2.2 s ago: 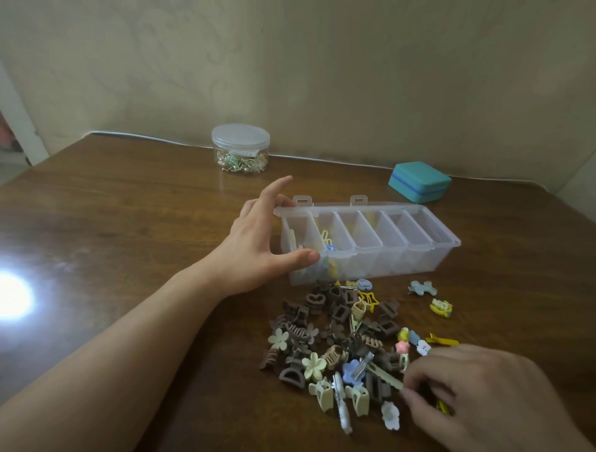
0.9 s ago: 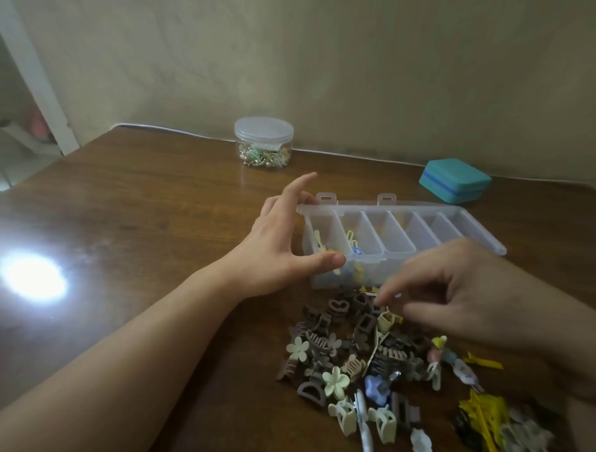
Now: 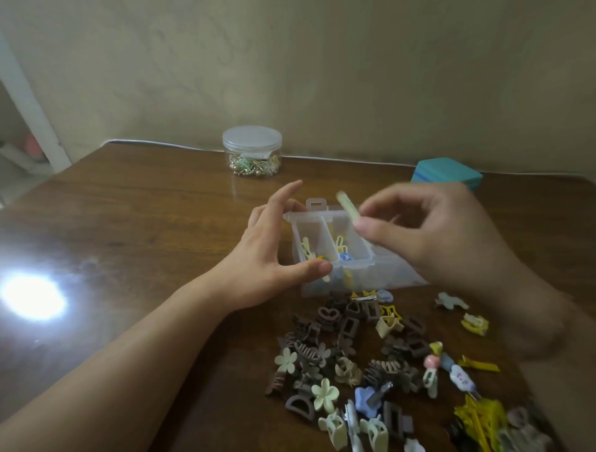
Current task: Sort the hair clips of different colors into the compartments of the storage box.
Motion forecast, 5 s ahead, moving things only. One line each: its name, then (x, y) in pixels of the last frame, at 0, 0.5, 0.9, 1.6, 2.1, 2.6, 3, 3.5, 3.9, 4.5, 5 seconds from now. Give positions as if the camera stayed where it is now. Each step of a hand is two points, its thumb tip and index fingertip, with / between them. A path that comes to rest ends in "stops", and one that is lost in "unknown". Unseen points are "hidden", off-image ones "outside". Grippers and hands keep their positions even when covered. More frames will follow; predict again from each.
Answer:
long pale green hair clip: (349, 208) (310, 244) stops
yellow star hair clip: (362, 296) (362, 296) (362, 296) (381, 304) (386, 299) hidden hidden hidden hidden hidden hidden
yellow star outline hair clip: (390, 313) (390, 313) (390, 313) (390, 313) (390, 313) (390, 313) (393, 326) (394, 293) hidden hidden hidden
blue star and smiley hair clip: (380, 295) (380, 295) (380, 295) (380, 295) (380, 295) (380, 295) (380, 295) (380, 295) (380, 295) (378, 278) hidden
right hand: (352, 225)/(354, 225) (409, 299)/(397, 296) (386, 308)/(353, 291) (390, 310)/(372, 294) (402, 303)/(395, 305) (392, 294)/(386, 295) (382, 315)/(378, 303) (385, 307)/(390, 294) (390, 273)/(388, 273) (384, 282)/(384, 273) (431, 250)/(435, 253)

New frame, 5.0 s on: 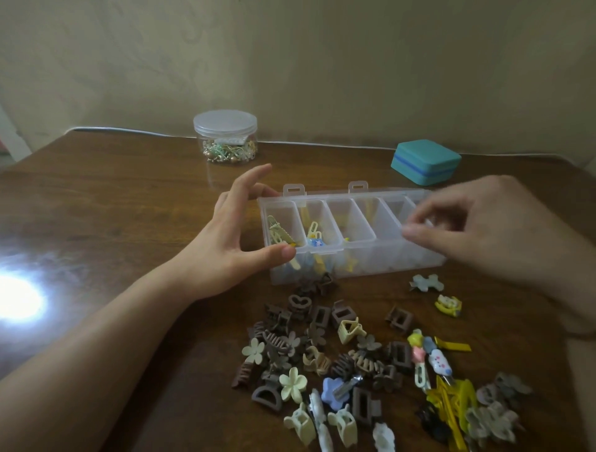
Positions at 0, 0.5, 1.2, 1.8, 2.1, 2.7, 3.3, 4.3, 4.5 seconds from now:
pale blue decorated hair clip: (426, 283) (418, 293) (344, 232) (344, 232) (344, 232) hidden hidden hidden hidden
long yellow decorated hair clip: (448, 412) (448, 412) (448, 412) (458, 397) (430, 273) hidden hidden hidden hidden
pink and yellow bead hair clip: (419, 358) (419, 358) (419, 358) (419, 358) (419, 358) (419, 358) (413, 340) hidden hidden
right hand: (401, 232)/(406, 235) (410, 309)/(410, 293) (416, 316)/(415, 284) (477, 414)/(470, 412) (446, 244)/(441, 257) (381, 236)/(378, 236) (435, 388)/(411, 372) (381, 222)/(368, 217) (371, 272)/(359, 266)

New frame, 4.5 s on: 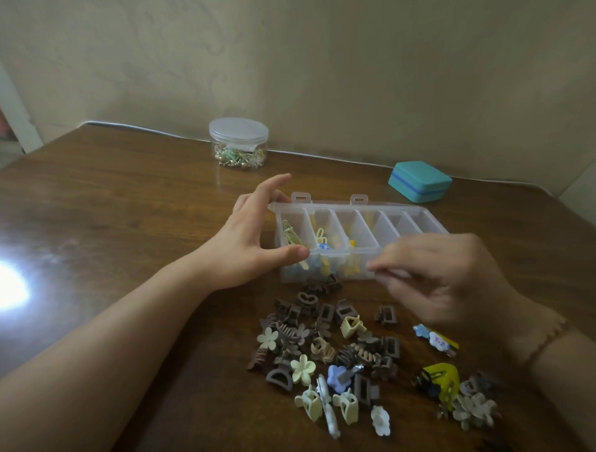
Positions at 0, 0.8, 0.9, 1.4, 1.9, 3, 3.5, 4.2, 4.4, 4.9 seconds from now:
periwinkle flower hair clip: (341, 377) (340, 377) (341, 376) (360, 329) (355, 244) stops
long white and silver hair clip: (328, 405) (328, 405) (328, 405) (328, 405) (328, 405) (368, 237) hidden hidden hidden hidden
white cloud and blue star hair clip: (435, 339) (435, 339) (435, 339) (435, 339) (435, 339) (435, 339) (435, 339) (444, 329) (445, 330) (391, 213)
left hand: (309, 249)/(292, 175) (309, 248)/(291, 176) (310, 249)/(291, 175) (308, 248)/(290, 175) (308, 248)/(291, 176) (308, 249)/(292, 177) (311, 248)/(292, 178) (313, 249)/(298, 180) stops
right hand: (376, 274)/(365, 268) (353, 385)/(348, 382) (356, 385)/(353, 379) (371, 336)/(376, 329) (367, 227)/(371, 239) (382, 248)/(382, 244) (443, 260)/(442, 254) (422, 338)/(411, 316) (426, 333)/(407, 310) (387, 210)/(395, 194)

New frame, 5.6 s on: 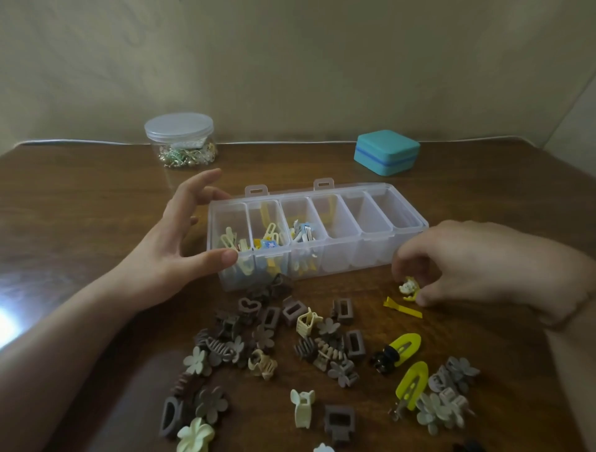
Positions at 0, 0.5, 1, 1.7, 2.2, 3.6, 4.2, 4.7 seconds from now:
small yellow and white cartoon hair clip: (410, 289) (378, 252) (262, 231) (247, 236) stops
thin yellow hair clip: (402, 308) (402, 308) (402, 308) (335, 253) (294, 219) hidden (271, 219) (271, 219)
lime yellow snap hair clip: (412, 385) (412, 385) (412, 385) (412, 385) (412, 385) (412, 385) (407, 402) (348, 253)
right hand: (404, 302)/(384, 283) (376, 271)/(377, 261) (247, 219)/(256, 219) (371, 308)/(366, 306) (289, 197)/(297, 199) (233, 202)/(220, 203) outside/(389, 424) (327, 222)/(321, 217)

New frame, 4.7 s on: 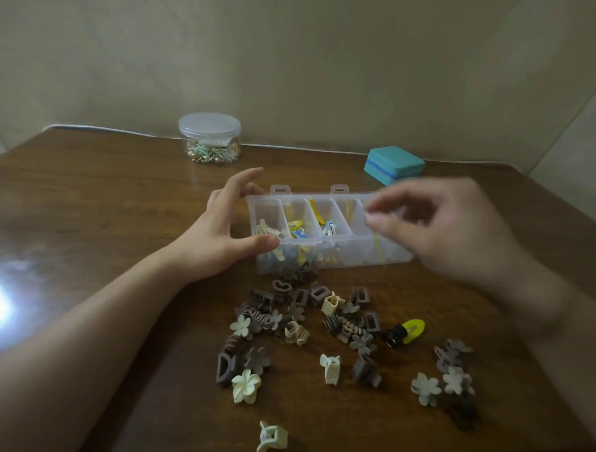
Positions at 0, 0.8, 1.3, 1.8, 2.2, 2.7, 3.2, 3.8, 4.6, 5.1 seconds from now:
lime yellow snap hair clip: (377, 244) (272, 231) (272, 231) (272, 231) hidden hidden hidden hidden hidden hidden
lime yellow snap hair clip: (412, 330) (412, 330) (410, 330) (328, 201) (261, 232) stops
dark brown rectangular claw clip: (371, 322) (371, 322) (371, 322) (371, 322) (371, 322) (371, 322) (371, 322) (371, 322) (368, 312) (341, 236)
left hand: (277, 237)/(265, 170) (277, 239)/(265, 169) (281, 241)/(265, 170) (277, 239)/(265, 169) (273, 239)/(264, 171) (291, 243)/(282, 181) (287, 244)/(273, 181) (275, 243)/(272, 184) stops
right hand: (364, 218)/(361, 213) (373, 253)/(361, 243) (402, 341)/(400, 334) (323, 208)/(326, 196) (297, 182)/(306, 192) (359, 296)/(334, 285) (364, 309)/(335, 296) (361, 220)/(353, 205) (361, 326)/(340, 302) (345, 236)/(346, 228)

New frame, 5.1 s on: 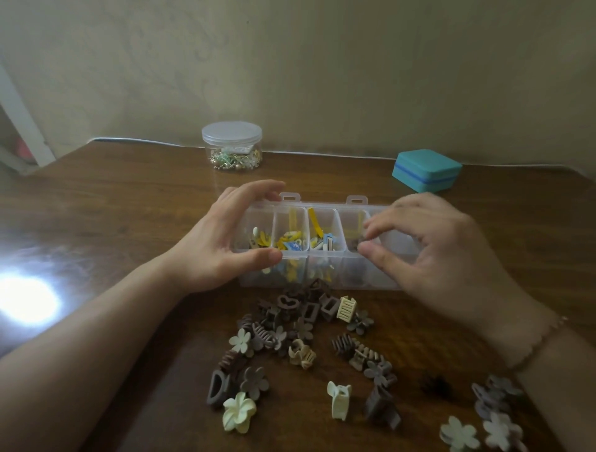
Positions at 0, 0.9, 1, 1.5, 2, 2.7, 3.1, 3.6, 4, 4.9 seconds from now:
cream square claw clip: (346, 308) (345, 314) (349, 317) (350, 243) (350, 243) (350, 243) (350, 243) hidden hidden hidden
small dark flower claw clip: (360, 322) (360, 322) (360, 322) (360, 322) (374, 314) hidden hidden hidden hidden hidden
mauve brown square claw clip: (330, 307) (330, 307) (330, 307) (330, 307) (330, 307) (331, 318) (332, 324) (352, 241) stops
small brown rectangular claw clip: hidden hidden hidden (317, 291) (317, 291) (317, 291) (317, 291) (317, 291) (328, 302) (357, 242)
right hand: (360, 245)/(362, 236) (339, 330)/(324, 299) (341, 327)/(332, 305) (373, 232)/(371, 229) (370, 326)/(342, 315) (338, 317)/(311, 308) (344, 328)/(319, 321) (370, 239)/(365, 232) (327, 314)/(312, 297) (329, 366)/(310, 326)

